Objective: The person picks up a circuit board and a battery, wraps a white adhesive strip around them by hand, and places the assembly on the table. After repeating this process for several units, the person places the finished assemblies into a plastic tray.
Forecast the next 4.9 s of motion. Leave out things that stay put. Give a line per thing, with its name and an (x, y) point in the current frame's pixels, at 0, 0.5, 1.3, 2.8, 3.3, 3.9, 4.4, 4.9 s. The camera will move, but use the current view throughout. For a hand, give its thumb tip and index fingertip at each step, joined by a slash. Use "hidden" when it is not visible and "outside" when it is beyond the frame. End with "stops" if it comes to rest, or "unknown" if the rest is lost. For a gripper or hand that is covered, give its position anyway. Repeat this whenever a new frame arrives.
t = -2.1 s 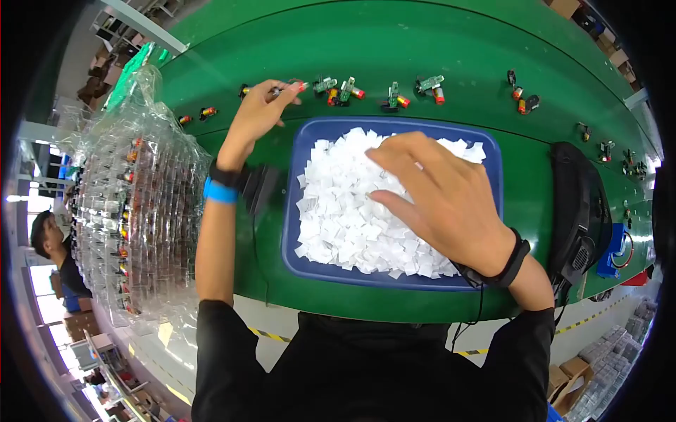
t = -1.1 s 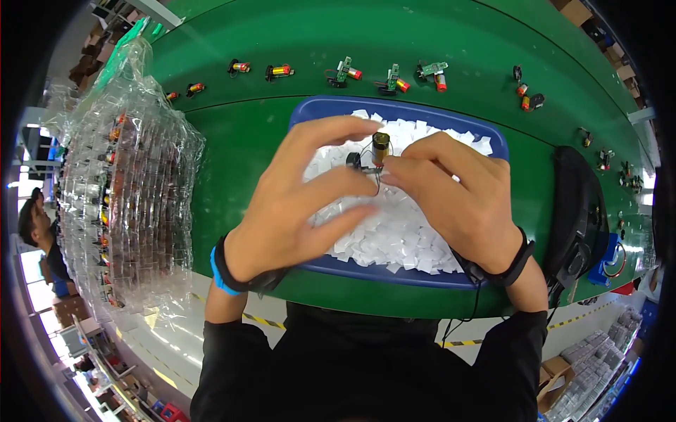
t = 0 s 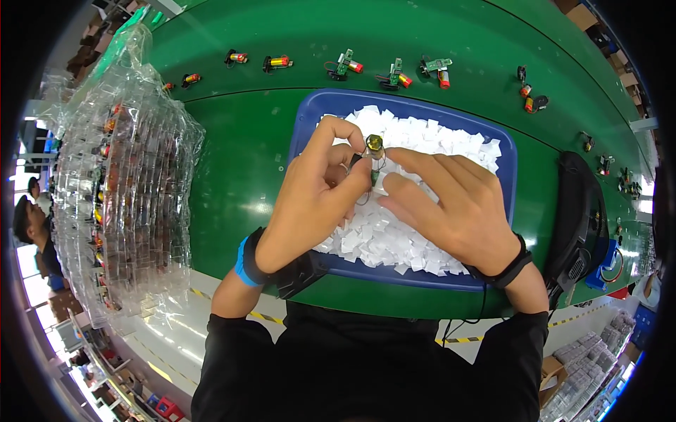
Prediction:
circuit board with gold battery: (370, 158) (381, 152) (391, 182) (414, 186) (414, 196) (407, 173) (415, 172) (437, 212)
left hand: (368, 165)/(358, 149) (383, 172)/(375, 154) (388, 212)/(388, 169) (400, 219)/(403, 175) (402, 212)/(402, 164) (399, 185)/(413, 159) (411, 193)/(422, 159) (425, 222)/(431, 198)
right hand: (400, 199)/(404, 178) (402, 189)/(409, 175) (411, 193)/(410, 163) (432, 198)/(445, 175) (437, 223)/(439, 202) (437, 199)/(440, 189) (448, 186)/(456, 172) (450, 204)/(449, 189)

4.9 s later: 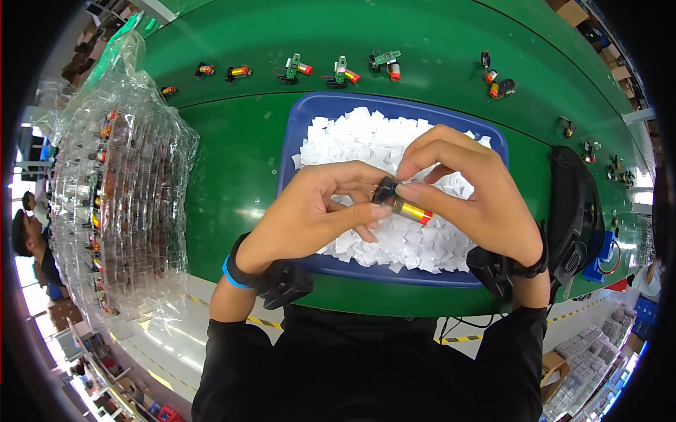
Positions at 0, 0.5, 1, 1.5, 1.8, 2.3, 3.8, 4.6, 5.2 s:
circuit board with gold battery: (401, 202) (414, 207) (394, 164) (391, 171) (391, 176) (404, 185) (238, 36) (253, 42) (253, 42)
circuit board with gold battery: (295, 69) (295, 69) (295, 69) (295, 69) (295, 69) (295, 69) (295, 69) (322, 126) (408, 218)
left hand: (388, 211)/(397, 188) (396, 218)/(405, 197) (384, 183)/(366, 137) (387, 195)/(375, 150) (386, 196)/(383, 152) (383, 200)/(393, 161) (262, 24)/(262, 36) (305, 137)/(291, 125) (376, 247)/(374, 223)
right hand: (412, 193)/(411, 178) (416, 182)/(421, 173) (413, 184)/(423, 161) (410, 188)/(415, 163) (404, 194)/(399, 175) (412, 196)/(405, 193) (410, 197)/(398, 136) (413, 264)/(423, 237) (415, 240)/(421, 229)

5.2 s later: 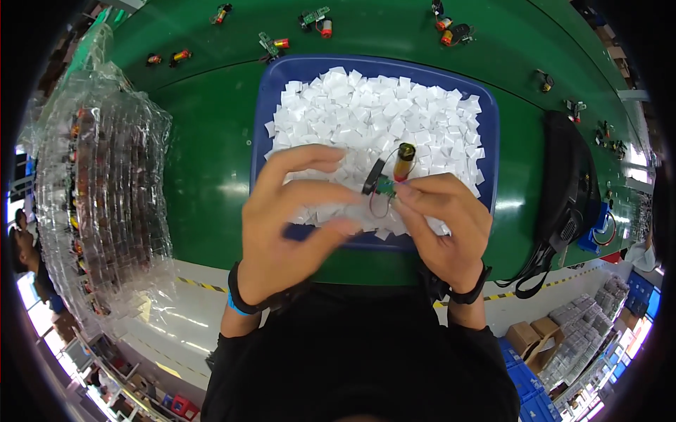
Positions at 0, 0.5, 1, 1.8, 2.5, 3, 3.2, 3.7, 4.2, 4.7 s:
circuit board with gold battery: (389, 177) (388, 226) (384, 220) (356, 198) (359, 138) (361, 169) (352, 166) (357, 156) (352, 150) (373, 144)
left hand: (357, 211)/(352, 185) (328, 230)/(322, 191) (330, 211)/(321, 180) (351, 216)/(348, 186) (360, 219)/(364, 164) (359, 218)/(358, 172) (362, 226)/(362, 174) (367, 187)/(385, 161) (373, 191)/(382, 163) (366, 187)/(372, 150)
right hand: (399, 202)/(405, 189) (361, 252)/(370, 239) (381, 264)/(396, 260) (375, 214)/(380, 205) (409, 165)/(409, 128) (390, 207)/(389, 182) (382, 220)/(388, 196) (390, 205)/(393, 189) (394, 182)/(404, 167) (385, 195)/(394, 181)

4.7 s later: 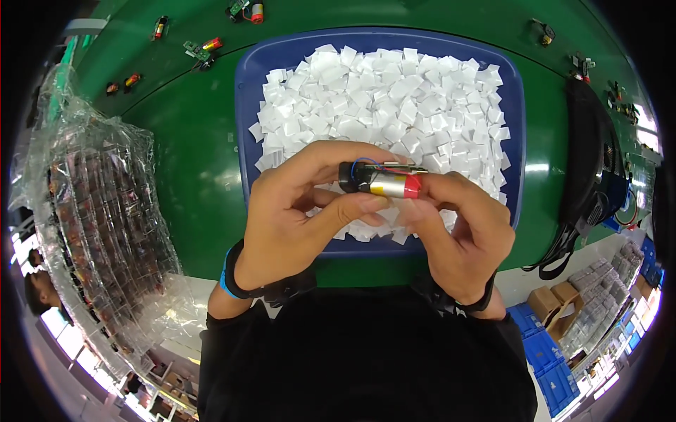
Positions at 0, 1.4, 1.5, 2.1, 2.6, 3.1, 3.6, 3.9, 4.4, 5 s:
circuit board with gold battery: (381, 180) (386, 171) (386, 171) (390, 180) (275, 95) (204, 54) (167, 36) stops
circuit board with gold battery: (203, 52) (203, 52) (203, 52) (203, 52) (203, 52) (177, 71) (365, 194) (393, 196) (380, 192) (387, 219)
left hand: (377, 202)/(380, 151) (369, 187)/(380, 171) (370, 189)/(379, 173) (370, 188)/(377, 196) (175, 3)/(180, 5) (185, 80)/(175, 87) (348, 221)/(343, 222) (355, 241)/(362, 232) (361, 218)/(358, 194) (368, 229)/(367, 206)
right hand: (401, 208)/(411, 189) (391, 210)/(401, 197) (391, 210)/(400, 197) (396, 205)/(407, 197) (408, 221)/(408, 203) (384, 256)/(381, 238) (382, 218)/(393, 186) (404, 219)/(413, 208) (404, 209)/(404, 194) (393, 230)/(398, 195)

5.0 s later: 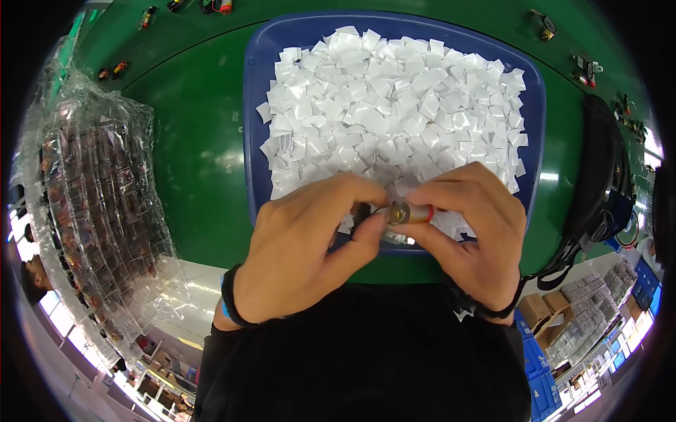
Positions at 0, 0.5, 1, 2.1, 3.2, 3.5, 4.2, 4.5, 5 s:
circuit board with gold battery: (395, 214) (404, 215) (396, 212) (418, 198) (381, 214) (398, 227) (434, 228) outside (189, 2)
circuit board with gold battery: (218, 5) (218, 5) (218, 5) (218, 5) (218, 5) (218, 5) (218, 5) (191, 17) (171, 28)
left hand: (378, 225)/(380, 201) (374, 223)/(385, 194) (381, 213)/(389, 174) (395, 229)/(411, 180) (382, 231)/(391, 180) (392, 230)/(408, 188) (418, 256)/(447, 212) outside (170, 28)/(151, 20)
right hand: (404, 228)/(415, 193) (421, 222)/(435, 201) (408, 238)/(421, 233) (430, 220)/(449, 231) (386, 228)/(415, 204) (397, 246)/(417, 220) (456, 201)/(481, 155) (452, 219)/(478, 179) (408, 232)/(413, 205)

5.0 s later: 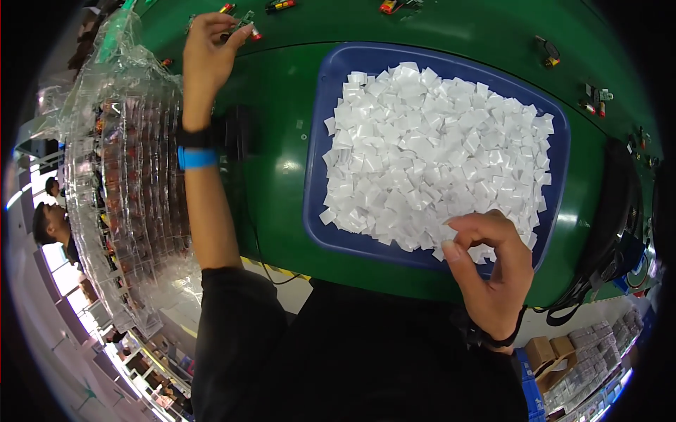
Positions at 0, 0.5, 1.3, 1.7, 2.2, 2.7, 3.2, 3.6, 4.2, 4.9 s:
circuit board with gold battery: (245, 26) (426, 206) (438, 207) (437, 208) (419, 223) (429, 248) (427, 243) (439, 228) (439, 225) (425, 217)
left hand: (246, 26)/(227, 14) (417, 230)/(434, 180) (429, 235)/(427, 216) (431, 229)/(428, 212) (408, 217)/(409, 193) (403, 267)/(414, 227) (424, 244)/(434, 204) (423, 229)/(441, 199) (432, 255)/(442, 212) (421, 239)/(424, 191)
right hand: (444, 245)/(453, 221) (435, 238)/(445, 218) (453, 243)/(465, 220) (451, 224)/(459, 216) (491, 210)/(502, 178) (446, 265)/(455, 222) (430, 277)/(443, 254) (436, 252)/(457, 239) (455, 235)/(468, 227) (434, 240)/(458, 219)

